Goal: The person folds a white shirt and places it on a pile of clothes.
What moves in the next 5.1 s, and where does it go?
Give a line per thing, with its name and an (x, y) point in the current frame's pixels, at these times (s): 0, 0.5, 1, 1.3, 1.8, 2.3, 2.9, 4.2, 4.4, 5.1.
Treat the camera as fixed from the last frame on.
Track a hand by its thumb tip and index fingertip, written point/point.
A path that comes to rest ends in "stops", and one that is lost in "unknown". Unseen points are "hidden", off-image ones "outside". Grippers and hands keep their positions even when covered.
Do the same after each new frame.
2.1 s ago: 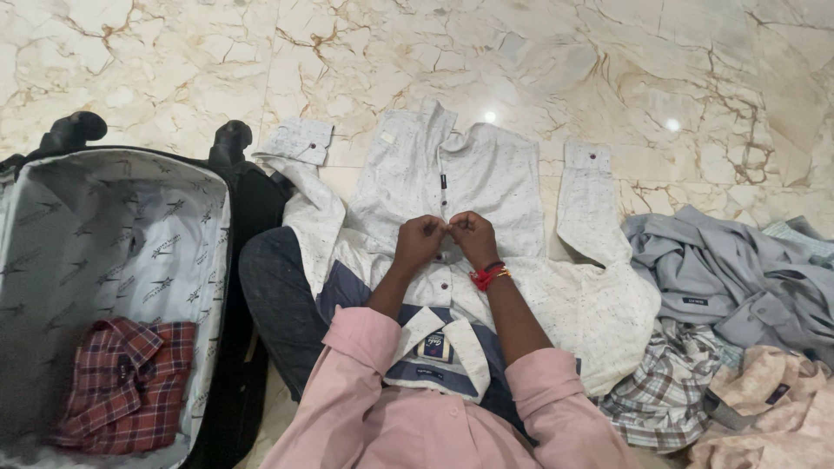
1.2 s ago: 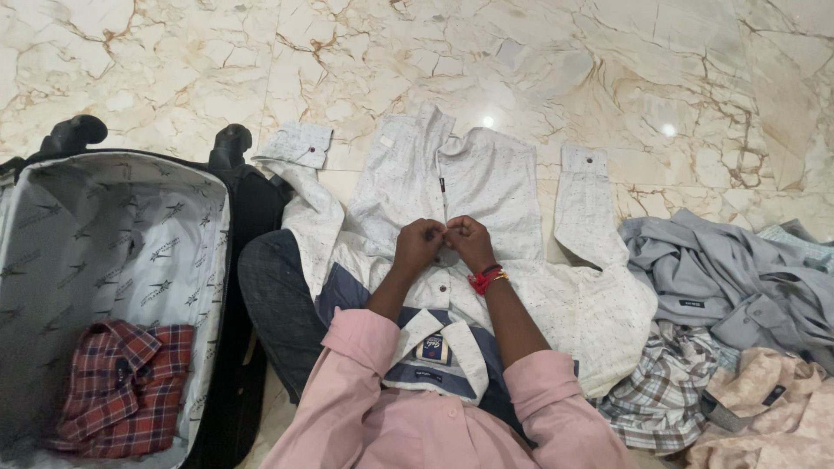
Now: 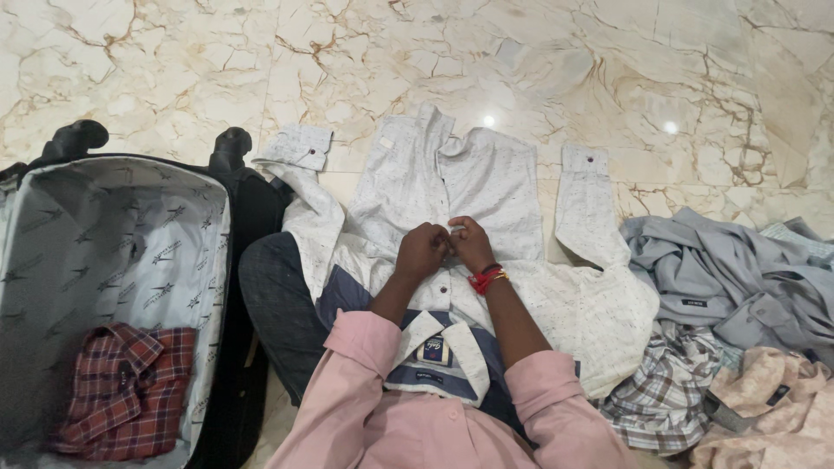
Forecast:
left hand: (445, 245)/(446, 237) (445, 242)/(447, 234) (444, 239)/(445, 231) (445, 238)/(445, 231) (445, 234)/(442, 230) (444, 233)/(440, 233) (446, 237)/(439, 236) (442, 240)/(438, 235) (445, 264)/(438, 246) (310, 328)/(316, 304)
right hand: (451, 237)/(450, 225) (454, 234)/(453, 218) (454, 234)/(454, 216) (454, 234)/(455, 216) (452, 232)/(453, 217) (450, 233)/(450, 220) (451, 235)/(449, 222) (451, 236)/(446, 230) (452, 247)/(450, 232) (572, 401)/(573, 365)

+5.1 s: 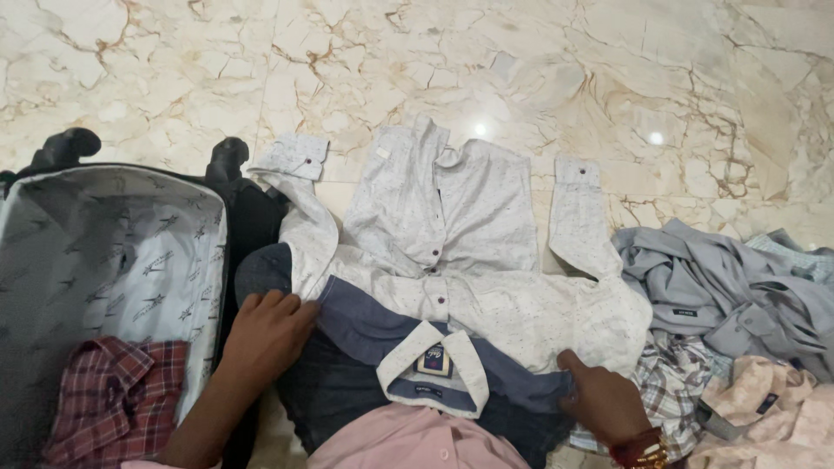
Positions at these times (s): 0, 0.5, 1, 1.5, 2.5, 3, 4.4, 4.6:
white speckled shirt with navy shoulders: (440, 254) (447, 212) (471, 63) (446, 130) (431, 162) (433, 156) (424, 149) (427, 157)
left hand: (308, 331)/(315, 308) (304, 220)/(302, 221) outside (347, 225)/(342, 217) (329, 211)/(324, 214) (376, 187)/(369, 178) (419, 117)/(414, 116) (421, 126)/(416, 129)
right hand: (563, 402)/(563, 368) (600, 257)/(596, 258) unknown

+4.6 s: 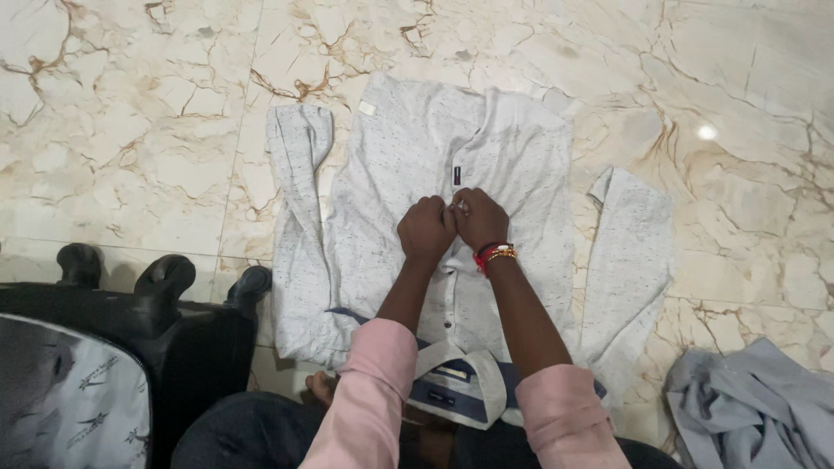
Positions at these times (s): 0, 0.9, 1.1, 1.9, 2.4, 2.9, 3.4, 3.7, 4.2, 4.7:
white speckled shirt with navy shoulders: (455, 254) (472, 331) (474, 339) (470, 348) (472, 357) (473, 364) (475, 366) (475, 364) stops
left hand: (449, 209)/(442, 211) (462, 347)/(451, 348) (459, 356)/(449, 355) (466, 364)/(457, 356) (466, 373)/(459, 367) (471, 376)/(465, 363) (471, 390)/(466, 379) (462, 390)/(467, 381) (458, 372)/(466, 365) (463, 386)/(464, 376)
right hand: (455, 208)/(456, 203) (467, 347)/(471, 343) (470, 351)/(472, 348) (480, 357)/(479, 349) (478, 361)/(479, 357) (474, 372)/(477, 369) (476, 371)/(478, 368) (476, 367)/(476, 363) stops

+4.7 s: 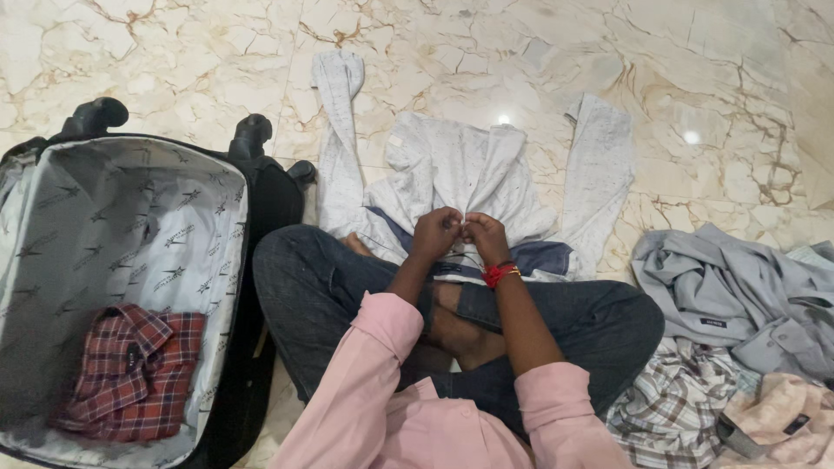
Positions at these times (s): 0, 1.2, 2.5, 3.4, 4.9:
white speckled shirt with navy shoulders: (465, 202) (461, 202) (456, 192) (458, 198) (452, 183)
left hand: (457, 224)/(458, 217) (456, 219)/(457, 217) (428, 171)/(426, 173) (429, 170)/(434, 178) (374, 117)/(370, 112)
right hand: (468, 224)/(463, 220) (466, 224)/(470, 209) (459, 209)/(458, 206) (490, 154)/(491, 150) (470, 180)/(476, 159)

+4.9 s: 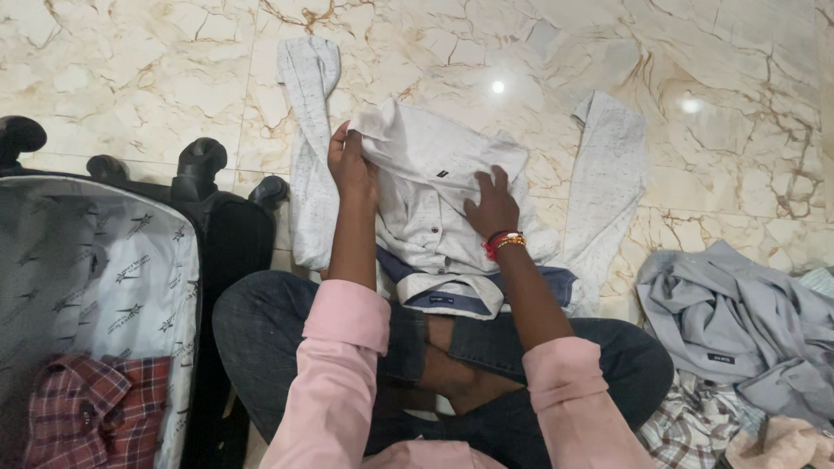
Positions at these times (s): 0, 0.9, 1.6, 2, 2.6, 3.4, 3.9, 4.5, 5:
white speckled shirt with navy shoulders: (447, 208) (466, 161) (462, 186) (470, 212) (447, 262) stops
left hand: (354, 132)/(350, 123) (472, 68)/(464, 49) (455, 271)/(452, 255) (487, 285)/(479, 276) (420, 433)/(429, 415) (406, 429)/(405, 411) (406, 430)/(404, 411) (441, 365)/(429, 353) (435, 353)/(427, 349)
right hand: (467, 204)/(475, 179) (547, 81)/(576, 25) (471, 277)/(469, 260) (501, 294)/(509, 283) (448, 454)/(437, 413) (442, 418)/(442, 372) (440, 390)/(444, 355) (443, 374)/(447, 353) (442, 372)/(452, 375)

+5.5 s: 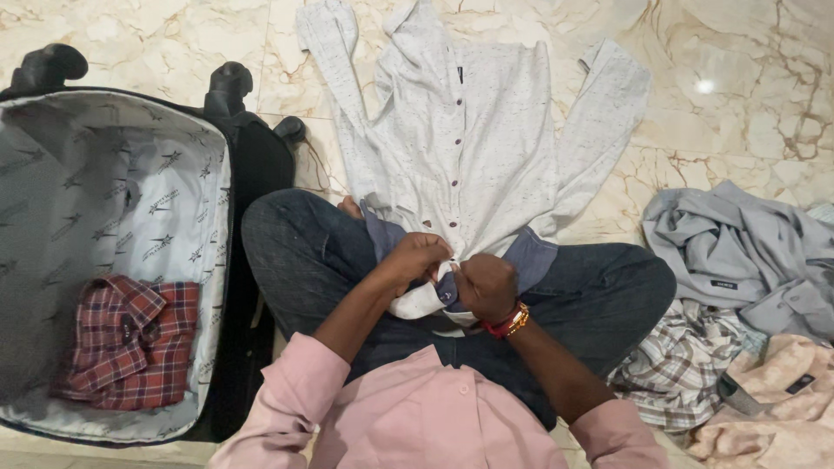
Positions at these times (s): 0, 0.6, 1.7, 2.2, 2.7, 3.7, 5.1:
white speckled shirt with navy shoulders: (457, 175) (457, 176) (453, 185) (450, 200) (450, 204) (450, 210) (446, 215)
left hand: (447, 253)/(449, 259) (454, 261)/(452, 267) (446, 247)/(438, 256) (445, 235)/(430, 239) (443, 255)/(432, 257) (445, 247)/(433, 247) (432, 238)/(425, 238)
right hand: (455, 267)/(469, 280) (450, 280)/(453, 279) (451, 268)/(451, 268) (484, 247)/(493, 259) (445, 273)/(450, 264) (488, 247)/(495, 256) (483, 246)/(487, 258)

